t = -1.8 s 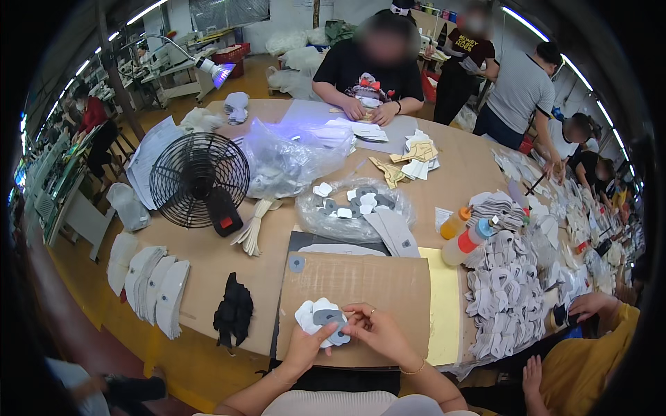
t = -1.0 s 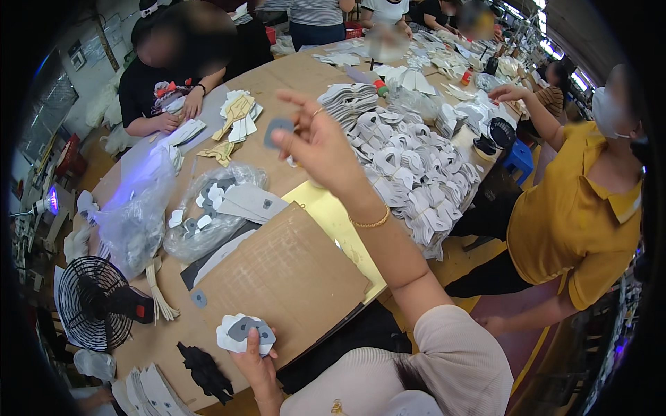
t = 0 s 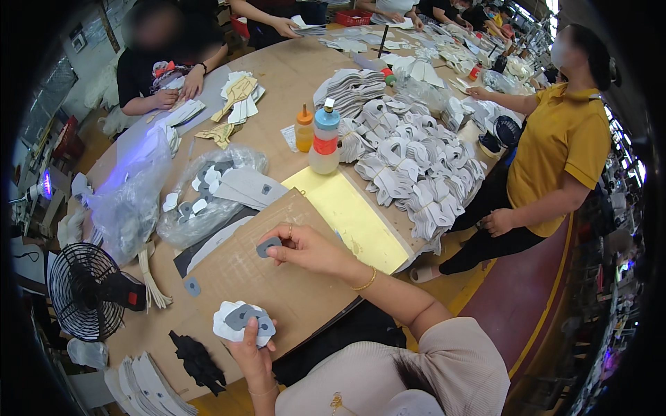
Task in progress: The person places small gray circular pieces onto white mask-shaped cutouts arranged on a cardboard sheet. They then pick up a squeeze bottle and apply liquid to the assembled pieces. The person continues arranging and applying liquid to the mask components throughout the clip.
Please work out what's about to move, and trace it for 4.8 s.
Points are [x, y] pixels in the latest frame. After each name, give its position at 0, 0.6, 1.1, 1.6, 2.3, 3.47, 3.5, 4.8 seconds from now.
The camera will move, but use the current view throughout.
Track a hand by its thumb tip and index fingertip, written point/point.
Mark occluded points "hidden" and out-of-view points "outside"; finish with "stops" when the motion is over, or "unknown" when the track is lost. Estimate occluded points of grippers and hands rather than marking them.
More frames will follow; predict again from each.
bunch of gray and white patches: [243, 322] [246, 324] [248, 324] [224, 342] [228, 334] [235, 330] stops
gray patch with dark dot: [268, 248] [267, 259] [264, 270] [252, 281] [209, 276] [204, 278] stops
gray patch with dark dot: hidden hidden hidden hidden hidden [231, 323] [231, 322] [226, 260]
left hand: [251, 317]/[238, 306] [255, 319]/[240, 306] [259, 320]/[246, 307] [231, 336]/[223, 324] [233, 328]/[227, 316] [241, 325]/[234, 312] stops
right hand: [268, 254]/[259, 244] [271, 263]/[261, 254] [271, 269]/[265, 262] [258, 274]/[255, 270] [210, 267]/[206, 259] [225, 312]/[221, 301] [231, 322]/[226, 308] [223, 259]/[221, 251]

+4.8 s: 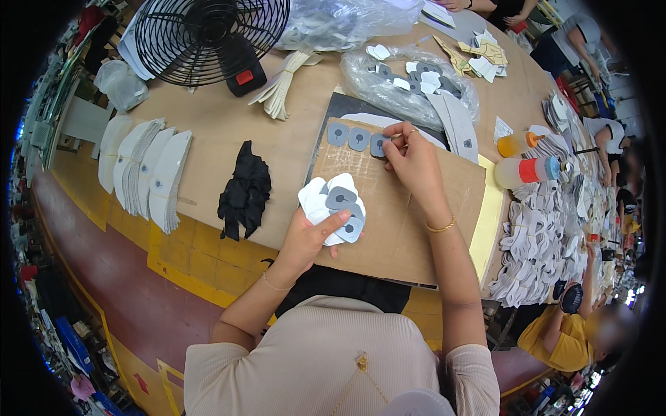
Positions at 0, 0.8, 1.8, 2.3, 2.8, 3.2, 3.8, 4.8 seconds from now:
bunch of gray and white patches: [332, 208] [336, 210] [331, 214] [310, 208] [330, 207] [335, 204] [349, 209] [347, 212]
gray patch with dark dot: [340, 199] [346, 200] [400, 153] stops
gray patch with dark dot: hidden hidden [360, 193] [360, 191] [367, 193] [383, 188] [379, 203] [420, 160]
left hand: [349, 213]/[348, 197] [353, 216]/[352, 202] [345, 219]/[342, 204] [327, 209]/[324, 193] [342, 211]/[345, 201] [348, 206]/[348, 192] [367, 216]/[364, 193] [363, 221]/[357, 198]
right hand: [386, 145]/[388, 136] [383, 164]/[385, 156] [405, 148]/[406, 147] [362, 199]/[366, 182] [368, 205]/[374, 183] [372, 197]/[380, 184] [383, 218]/[390, 185] [426, 155]/[425, 153]

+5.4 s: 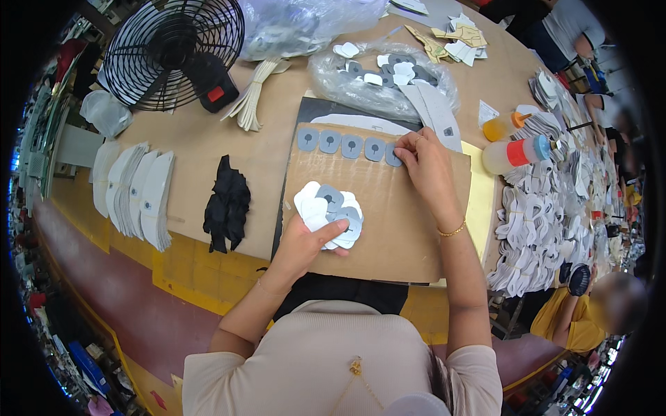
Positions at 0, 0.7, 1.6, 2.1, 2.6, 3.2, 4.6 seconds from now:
bunch of gray and white patches: [329, 215] [344, 234] [340, 233] [336, 231] [321, 225] [320, 225] [321, 217]
gray patch with dark dot: hidden [385, 183] [414, 159] stops
gray patch with white back: hidden [353, 177] [380, 168] [380, 167] hidden hidden [397, 191]
gray patch with white back: hidden [355, 186] [371, 186] [371, 186] [366, 180] [366, 188] [375, 192]
left hand: [346, 222]/[342, 200] [359, 235]/[358, 220] [353, 234]/[352, 223] [348, 234]/[346, 220] [334, 224]/[333, 211] [334, 227]/[333, 214] [318, 207]/[327, 199]
right hand: [401, 150]/[402, 147] [390, 184]/[391, 178] [418, 158]/[423, 152] [394, 180]/[395, 159] [357, 193]/[372, 165] [365, 195]/[377, 177] [343, 255]/[344, 226]

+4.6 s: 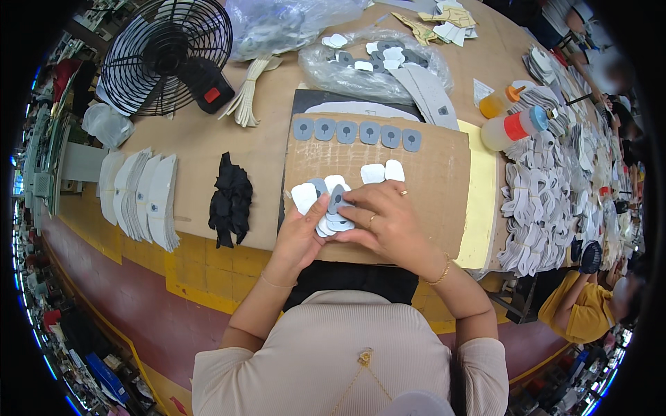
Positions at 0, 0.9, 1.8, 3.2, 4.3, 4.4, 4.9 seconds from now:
bunch of gray and white patches: [323, 204] [321, 208] [330, 207] [338, 209] [347, 213] [351, 214] [354, 214]
gray patch with white back: [373, 174] [377, 170] [385, 200] [429, 144] stops
gray patch with dark dot: hidden hidden hidden [355, 210] [365, 216] [370, 217] [443, 164]
left hand: [319, 194]/[328, 186] [331, 202]/[332, 187] [344, 207]/[340, 187] [351, 209]/[348, 193] [362, 213]/[358, 196] [367, 213]/[363, 197] [374, 215]/[371, 201]
right hand: [345, 239]/[345, 210] [387, 180]/[380, 162] [386, 205]/[394, 188] [432, 139]/[435, 134] [389, 209]/[395, 199] [390, 214]/[394, 198] [448, 159]/[451, 155]

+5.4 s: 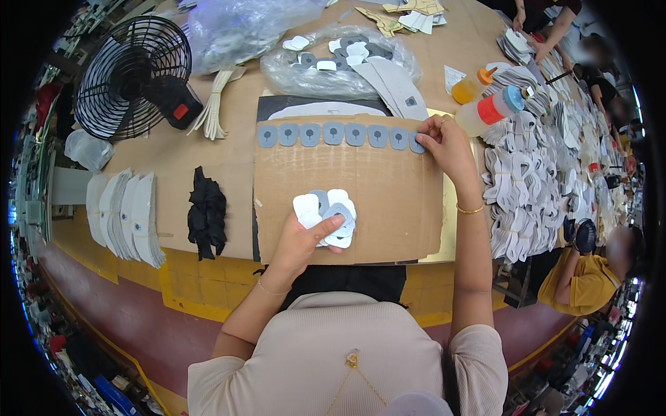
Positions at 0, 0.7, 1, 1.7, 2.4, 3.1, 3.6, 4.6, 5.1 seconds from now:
bunch of gray and white patches: [325, 216] [326, 224] [315, 233] [267, 234] [264, 230] [276, 230] [275, 230] [276, 233] [280, 227]
gray patch with dark dot: hidden [342, 205] [336, 180] [270, 158] stops
gray patch with dark dot: hidden hidden hidden hidden hidden [296, 204] [307, 180] [297, 163] [292, 161]
left hand: [341, 217]/[338, 201] [346, 230]/[342, 210] [332, 238]/[328, 218] [279, 235]/[275, 217] [276, 229]/[270, 211] [292, 232]/[285, 210] [289, 232]/[282, 211] [289, 234]/[284, 215] [294, 230]/[288, 206]
right hand: [420, 137]/[424, 130] [340, 209]/[349, 200] [339, 173]/[344, 174] [282, 166]/[285, 163] [283, 178]/[281, 170] [304, 198]/[316, 195] [307, 173]/[309, 167] [304, 159]/[304, 150] [296, 200]/[303, 194]

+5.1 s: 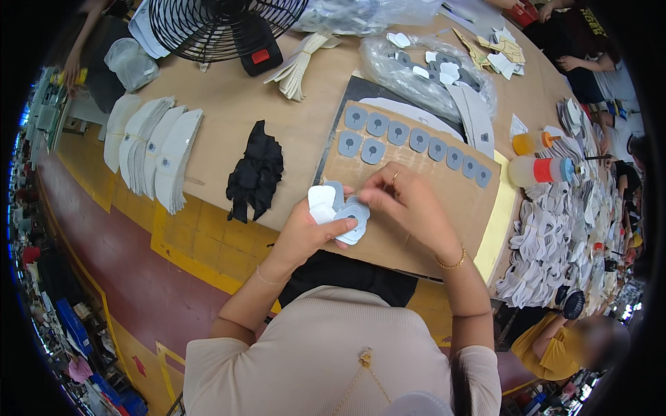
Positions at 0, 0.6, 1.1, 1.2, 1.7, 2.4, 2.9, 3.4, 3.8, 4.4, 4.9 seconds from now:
bunch of gray and white patches: [338, 212] [342, 214] [342, 215] [351, 215] [367, 209] [379, 226] [369, 224] [370, 227] [371, 227] [377, 247] [378, 246]
gray patch with dark dot: [356, 201] [408, 179] [396, 161] stops
gray patch with dark dot: hidden hidden hidden hidden [372, 189] [404, 219] [417, 192] [415, 169] stops
gray patch with white back: hidden hidden hidden hidden [357, 192] [382, 201] [371, 200] [373, 204] [374, 203] [437, 183] [437, 176]
left hand: [355, 221]/[350, 193] [359, 224]/[353, 198] [359, 226]/[353, 194] [368, 225]/[360, 185] [381, 220]/[379, 187] [394, 233]/[393, 213] [384, 231]/[385, 206] [385, 234]/[386, 209] [386, 235]/[387, 210] [393, 251]/[397, 229] [394, 250]/[398, 229]
right hand: [368, 191]/[374, 187] [407, 181]/[407, 174] [398, 158]/[403, 151] [398, 158]/[403, 151] [400, 172]/[403, 158] [397, 205]/[407, 205] [424, 186]/[422, 181] [420, 166]/[423, 164] [420, 168]/[421, 164] [432, 191]/[435, 188] [439, 177]/[442, 172]

